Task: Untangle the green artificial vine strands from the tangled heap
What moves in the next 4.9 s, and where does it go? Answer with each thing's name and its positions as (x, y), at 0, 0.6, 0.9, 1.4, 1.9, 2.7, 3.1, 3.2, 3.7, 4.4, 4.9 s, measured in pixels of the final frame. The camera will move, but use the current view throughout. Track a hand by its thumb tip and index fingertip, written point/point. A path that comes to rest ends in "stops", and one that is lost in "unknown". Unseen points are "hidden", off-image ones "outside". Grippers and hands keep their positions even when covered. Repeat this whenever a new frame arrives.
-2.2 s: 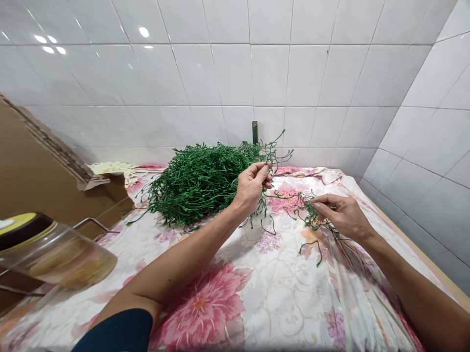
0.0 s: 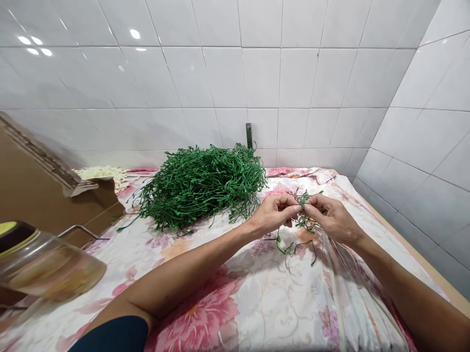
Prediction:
left hand: (306, 208)/(300, 212) (302, 208)/(297, 212) (302, 208)/(297, 212) (305, 210)/(299, 218) (304, 221)/(302, 219) (296, 202)/(290, 210) (299, 203)/(290, 211) (300, 203)/(289, 211) (300, 201)/(289, 211) (304, 205)/(295, 212) (301, 202)/(293, 211)
right hand: (305, 206)/(308, 213) (306, 209)/(306, 213) (308, 208)/(307, 211) (306, 213)/(303, 211) (311, 211)/(308, 214) (301, 219)/(294, 215) (301, 213)/(298, 214) (302, 213)/(298, 215) (303, 213)/(298, 210) (303, 210)/(302, 212) (301, 210)/(300, 208)

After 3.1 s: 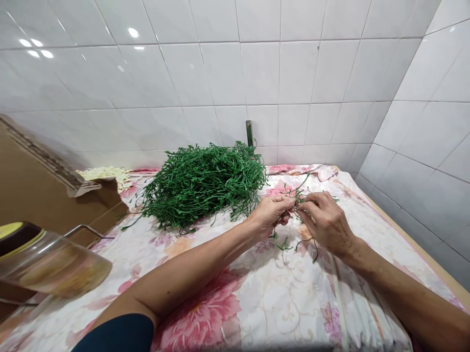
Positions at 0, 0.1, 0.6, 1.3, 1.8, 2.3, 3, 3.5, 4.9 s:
green artificial vine sprig: (296, 201) (297, 202) (297, 200) (299, 199) (296, 198) (284, 201) (286, 199) (294, 205) (297, 206)
left hand: (300, 200)/(291, 209) (301, 200)/(290, 209) (301, 198)/(290, 209) (305, 203)/(296, 209) (302, 199)/(294, 208) (288, 192)/(281, 202) (289, 194)/(285, 203) (297, 206)/(293, 212) (298, 206)/(293, 213)
right hand: (302, 210)/(299, 212) (303, 210)/(299, 212) (304, 210)/(299, 207) (304, 208)/(303, 210) (302, 207)/(301, 206) (293, 216)/(292, 217) (316, 199)/(316, 200) (300, 213)/(294, 211) (300, 211)/(302, 217)

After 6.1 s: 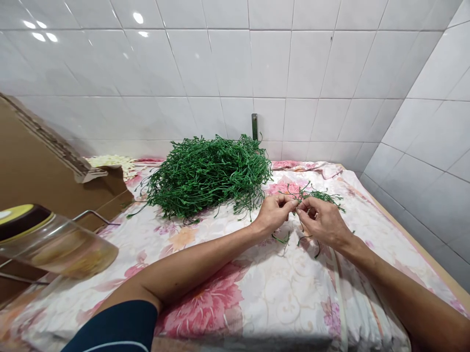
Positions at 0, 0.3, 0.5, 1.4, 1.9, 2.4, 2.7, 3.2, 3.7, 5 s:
green artificial vine sprig: (299, 200) (299, 200) (299, 200) (300, 204) (300, 204) (300, 204) (300, 204) (300, 204) (299, 204) (307, 216)
right hand: (302, 211)/(301, 215) (301, 212)/(301, 213) (301, 209)/(301, 211) (300, 212)/(304, 216) (301, 212)/(303, 213) (302, 209)/(305, 214) (304, 210)/(307, 214) (303, 213)/(305, 217) (305, 212)/(305, 215) (308, 205)/(311, 209)

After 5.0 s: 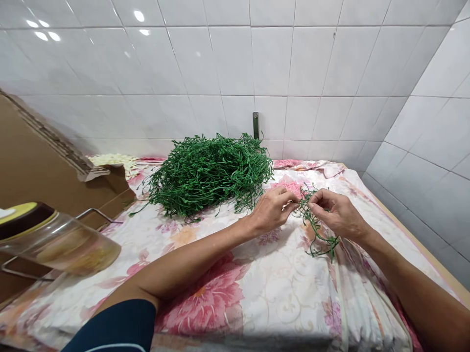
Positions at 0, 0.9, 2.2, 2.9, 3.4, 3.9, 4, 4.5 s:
left hand: (298, 205)/(299, 204) (302, 209)/(301, 212) (308, 213)/(296, 216) (307, 204)/(293, 212) (309, 213)/(301, 217) (305, 201)/(297, 207) (306, 203)/(298, 207) (309, 207)/(296, 214)

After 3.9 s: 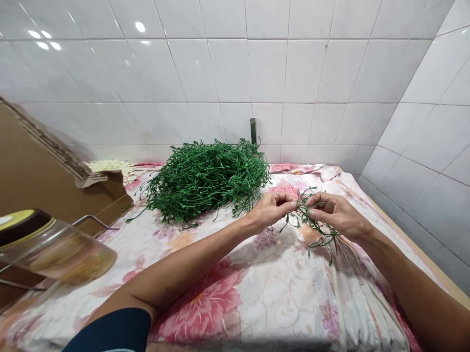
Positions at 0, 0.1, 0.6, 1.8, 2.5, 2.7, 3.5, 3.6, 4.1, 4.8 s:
green artificial vine sprig: (307, 215) (307, 216) (309, 217) (306, 216) (309, 227) (309, 227) (305, 220) (305, 221) (307, 223) (306, 218)
left hand: (302, 205)/(294, 211) (303, 206)/(295, 210) (305, 210)/(293, 217) (297, 207)/(291, 214) (306, 223)/(300, 227) (307, 225)/(302, 228) (300, 217)/(295, 216) (301, 217)/(295, 216) (303, 221)/(297, 221) (298, 213)/(295, 217)
right hand: (307, 212)/(308, 210) (307, 211)/(308, 210) (306, 210)/(309, 214) (338, 181)/(337, 186) (304, 224)/(301, 220) (305, 219)/(306, 222) (308, 212)/(309, 217) (307, 213)/(307, 218) (308, 212)/(304, 211) (314, 208)/(312, 209)

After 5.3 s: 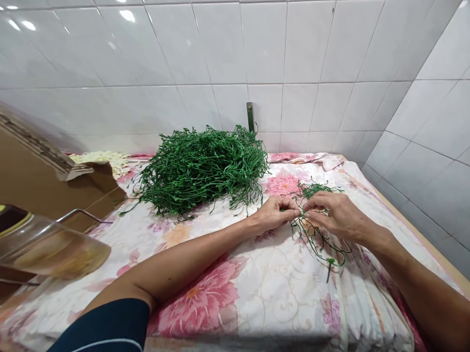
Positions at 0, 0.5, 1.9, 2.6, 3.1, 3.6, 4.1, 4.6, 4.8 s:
green artificial vine sprig: (310, 227) (310, 229) (310, 223) (310, 222) (312, 221) (304, 215) stops
left hand: (305, 214)/(298, 218) (305, 215)/(298, 220) (304, 216)/(297, 221) (302, 220)/(301, 225) (303, 223)/(303, 221) (299, 208)/(300, 206) stops
right hand: (308, 213)/(306, 215) (307, 216)/(306, 219) (315, 220)/(315, 221) (308, 217)/(308, 216) (309, 212)/(311, 211) (306, 204)/(310, 203) stops

